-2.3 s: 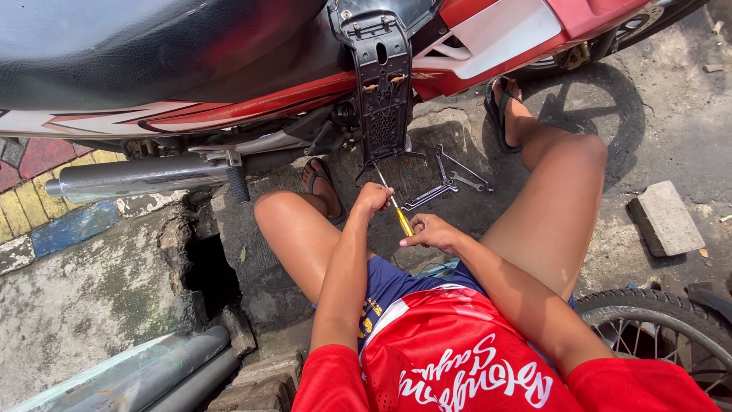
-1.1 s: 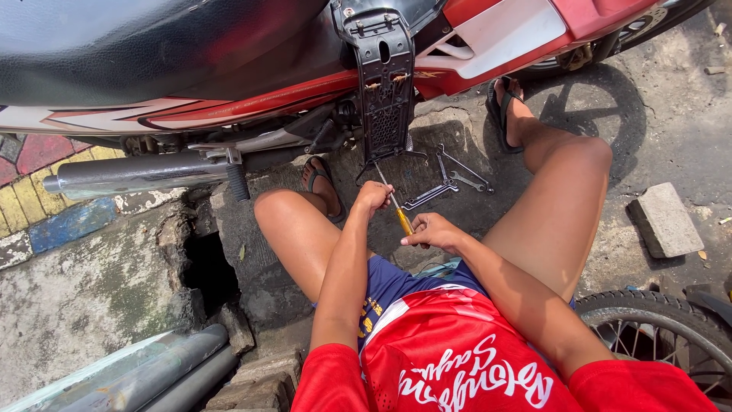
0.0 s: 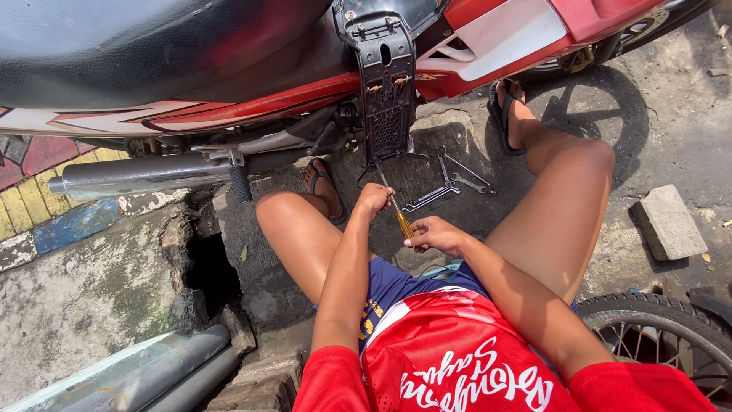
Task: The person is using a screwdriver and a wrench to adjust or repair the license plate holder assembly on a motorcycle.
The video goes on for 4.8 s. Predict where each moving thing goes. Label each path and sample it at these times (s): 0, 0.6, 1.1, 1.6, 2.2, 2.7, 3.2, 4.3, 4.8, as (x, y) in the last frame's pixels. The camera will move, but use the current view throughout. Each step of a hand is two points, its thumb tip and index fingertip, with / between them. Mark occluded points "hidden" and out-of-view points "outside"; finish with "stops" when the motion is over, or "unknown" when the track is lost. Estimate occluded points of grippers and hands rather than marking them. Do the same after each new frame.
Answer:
left hand: (392, 189)/(394, 195) (394, 188)/(393, 195) (382, 177)/(377, 185) (374, 164)/(377, 177) (373, 165)/(380, 168) stops
right hand: (404, 244)/(404, 236) (404, 238)/(406, 241) (404, 236)/(408, 239) (403, 238)/(405, 239) (403, 241)/(405, 231) (409, 232)/(406, 230) (410, 231)/(411, 226) (410, 235)/(417, 225) (412, 235)/(419, 228)

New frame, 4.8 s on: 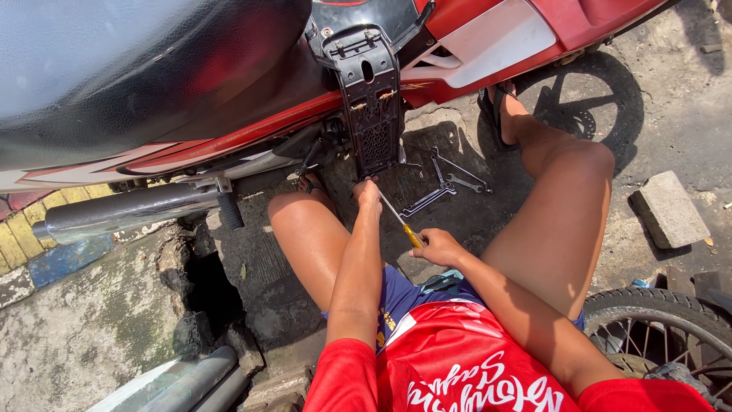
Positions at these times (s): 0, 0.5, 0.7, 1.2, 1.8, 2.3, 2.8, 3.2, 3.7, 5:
yellow-handled screwdriver: (398, 216) (397, 218) (398, 218) (395, 218) (407, 206) (415, 204) (444, 195) (424, 211) (425, 206) (428, 199)
small metal screw: hidden hidden hidden hidden (390, 166) (371, 163) (412, 214) (411, 227) (412, 226) (406, 223)
left hand: (367, 179)/(377, 179) (367, 179)/(376, 178) (367, 179)/(376, 179) (367, 180)/(376, 179) (389, 167)/(397, 163) (365, 166)/(374, 164) (414, 215)/(414, 222) (412, 225)/(412, 230) (411, 229)/(411, 233) (401, 211)/(406, 215)
right hand: (409, 255)/(417, 245) (407, 257)/(413, 247) (405, 253)/(410, 252) (408, 253)/(411, 250) (413, 245)/(420, 228) (414, 244)/(419, 231) (425, 211)/(426, 211) (412, 236)/(411, 230) (415, 230)/(414, 226) (416, 232)/(418, 224)

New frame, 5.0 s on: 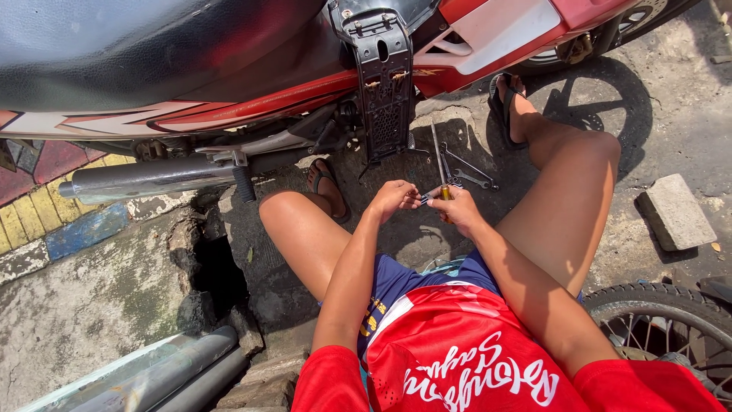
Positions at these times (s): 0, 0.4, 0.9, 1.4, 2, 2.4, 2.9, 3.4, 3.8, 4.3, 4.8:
yellow-handled screwdriver: (441, 173) (433, 173) (443, 167) (466, 148) (485, 142) (482, 145) (485, 146) (484, 147) (484, 148) (475, 150) (428, 179)
small metal screw: (419, 198) (417, 199) hidden hidden (425, 206) (429, 218) (435, 219) (436, 208) (434, 211) hidden hidden
left hand: (415, 186)/(419, 191) (414, 179)/(421, 195) (414, 191)/(417, 201) (418, 206)/(424, 211) (419, 197)/(429, 200) (421, 207)/(433, 211) (430, 208)/(436, 214) (431, 198)/(438, 207) (430, 199)/(439, 208) (434, 196)/(438, 201) (411, 167)/(419, 163)
right hand: (428, 204)/(431, 197) (424, 206)/(426, 199) (437, 194)/(435, 188) (455, 175)/(452, 171) (466, 163)/(464, 160) (464, 168)/(462, 164) (466, 169)/(465, 165) (465, 169)/(465, 166) (465, 170)/(464, 165) (457, 173)/(457, 171) (428, 208)/(437, 198)

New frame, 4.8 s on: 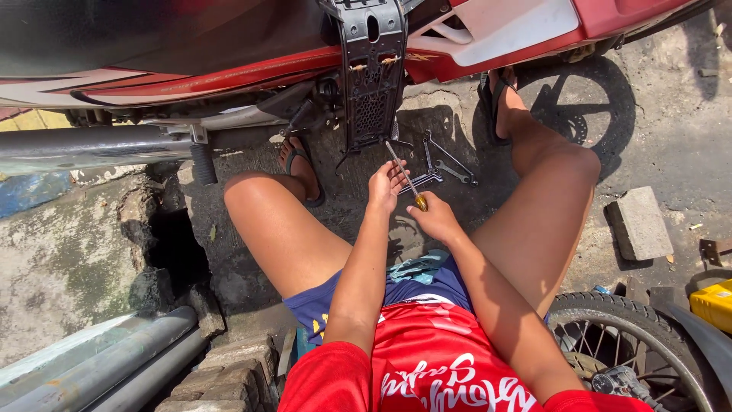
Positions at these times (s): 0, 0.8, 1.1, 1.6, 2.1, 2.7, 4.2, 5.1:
left hand: (391, 162)/(400, 159) (398, 175)/(397, 168) (406, 187)/(397, 175) (404, 185)/(395, 176) (402, 180)/(394, 171) (403, 180)/(396, 171) (404, 181)/(397, 170) (402, 185)/(398, 180)
right hand: (406, 210)/(415, 199) (407, 237)/(412, 222) (412, 223)/(417, 216) (406, 225)/(413, 215) (406, 222)/(412, 210) (405, 222)/(412, 211) (402, 219)/(410, 205) (402, 226)/(410, 211)

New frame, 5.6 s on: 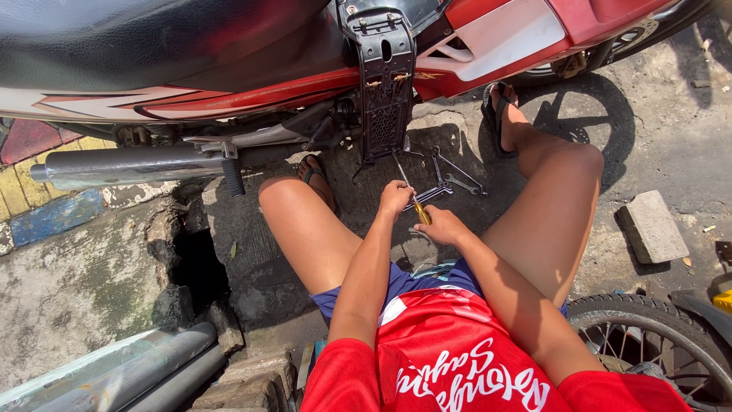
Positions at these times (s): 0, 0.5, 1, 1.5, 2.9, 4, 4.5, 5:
right hand: (416, 228)/(423, 215) (416, 224)/(422, 215) (418, 218)/(420, 213) (419, 220)/(423, 209) (417, 224)/(423, 210) (420, 210)/(419, 207) (422, 212)/(424, 206) (426, 213)/(431, 200)

